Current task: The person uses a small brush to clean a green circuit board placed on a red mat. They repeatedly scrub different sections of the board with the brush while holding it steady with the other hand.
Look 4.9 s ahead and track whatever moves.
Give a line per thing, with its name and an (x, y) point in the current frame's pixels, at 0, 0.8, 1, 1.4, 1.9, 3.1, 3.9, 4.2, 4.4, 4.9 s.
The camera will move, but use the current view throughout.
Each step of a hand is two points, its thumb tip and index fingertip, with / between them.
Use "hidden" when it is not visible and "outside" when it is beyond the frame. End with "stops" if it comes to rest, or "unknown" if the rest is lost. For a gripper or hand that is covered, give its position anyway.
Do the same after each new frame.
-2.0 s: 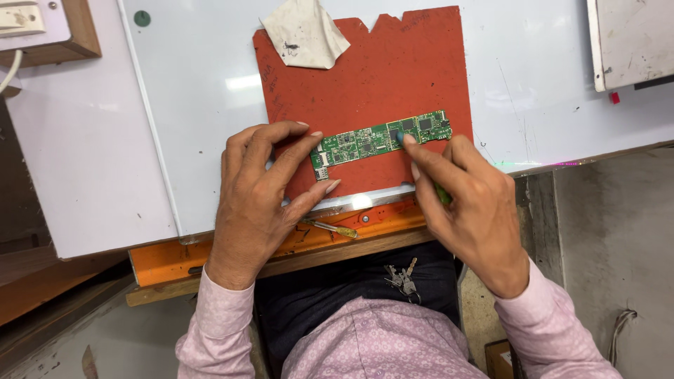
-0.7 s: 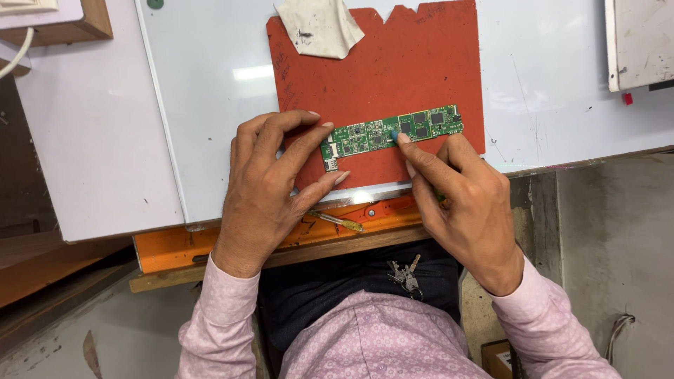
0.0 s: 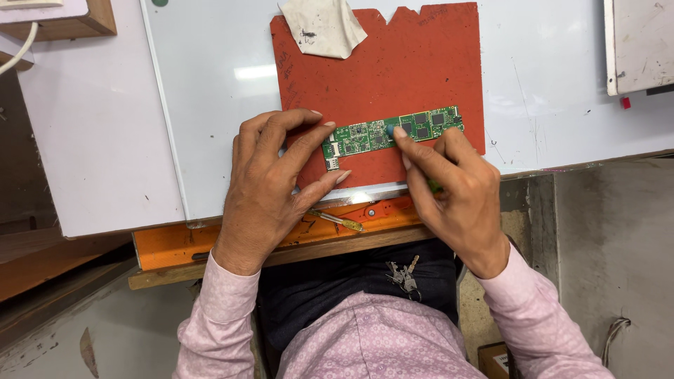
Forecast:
small blue and green brush: (420, 167) (414, 170) (412, 170) (408, 175) (402, 182) (398, 180) (391, 178) (389, 174) (385, 181) (387, 185)
right hand: (410, 162)/(398, 129) (405, 164)/(391, 133) (404, 165)/(391, 135) (401, 165)/(388, 135) (391, 168)/(386, 130) (390, 168)/(382, 130) (383, 170)/(371, 136) (378, 170)/(366, 139) (374, 168)/(361, 135) (374, 174)/(362, 140)

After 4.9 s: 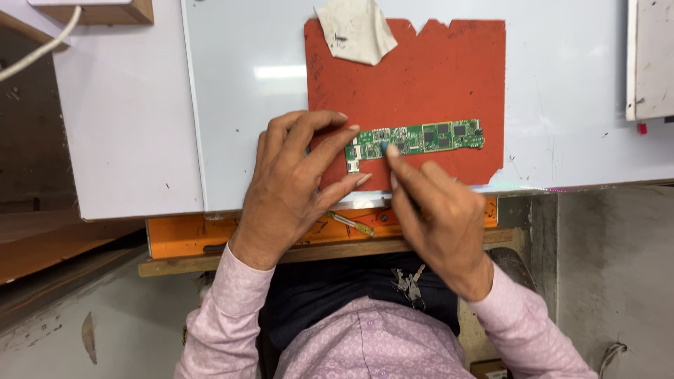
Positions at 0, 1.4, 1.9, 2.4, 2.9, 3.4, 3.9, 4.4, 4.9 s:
small blue and green brush: (409, 192) (398, 181) (394, 181) (394, 195) (415, 165) (399, 179) (393, 184) (386, 164) (383, 175)
left hand: (361, 181)/(351, 128) (357, 177)/(343, 121) (355, 180)/(340, 124) (357, 173)/(347, 117) (361, 174)/(348, 120) (364, 176)/(352, 118) (366, 174)/(356, 115) (362, 178)/(355, 114) (355, 163)/(350, 90)
right hand: (395, 179)/(388, 145) (385, 178)/(376, 137) (381, 178)/(369, 137) (387, 181)/(375, 139) (395, 161)/(389, 120) (388, 172)/(381, 130) (383, 169)/(383, 119) (375, 160)/(370, 119) (370, 160)/(363, 119)

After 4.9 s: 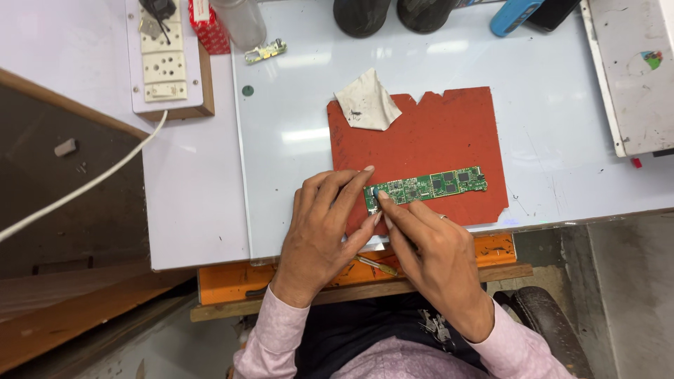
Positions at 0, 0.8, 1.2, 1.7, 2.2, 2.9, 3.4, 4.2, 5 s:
small blue and green brush: (400, 228) (389, 223) (389, 220) (394, 232) (393, 219) (407, 232) (424, 223) (430, 217) (426, 221)
left hand: (377, 220)/(368, 166) (369, 229)/(369, 164) (369, 230)/(370, 167) (373, 229)/(369, 162) (374, 227)/(372, 166) (383, 226)/(378, 178) (384, 228)/(377, 182) stops
right hand: (389, 217)/(380, 186) (381, 220)/(371, 188) (383, 221)/(373, 188) (386, 223)/(374, 185) (384, 220)/(378, 189) (400, 222)/(394, 187) (408, 217)/(405, 186) (412, 213)/(408, 184) (408, 215)/(403, 188)

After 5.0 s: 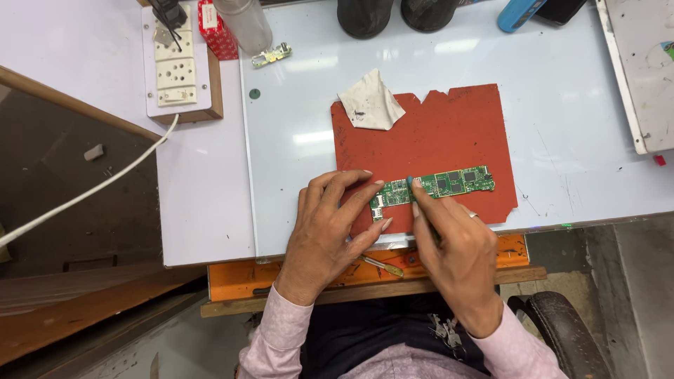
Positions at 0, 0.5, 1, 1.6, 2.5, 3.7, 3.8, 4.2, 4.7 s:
small blue and green brush: (429, 220) (414, 226) (412, 231) (414, 224) (412, 227) (414, 218) (414, 217) (412, 230) (431, 223)
right hand: (410, 214)/(405, 187) (407, 222)/(400, 189) (407, 221)/(404, 185) (407, 216)/(405, 183) (406, 220)/(399, 184) (407, 215)/(398, 180) (409, 215)/(400, 181) (407, 217)/(400, 182) (425, 224)/(420, 193)

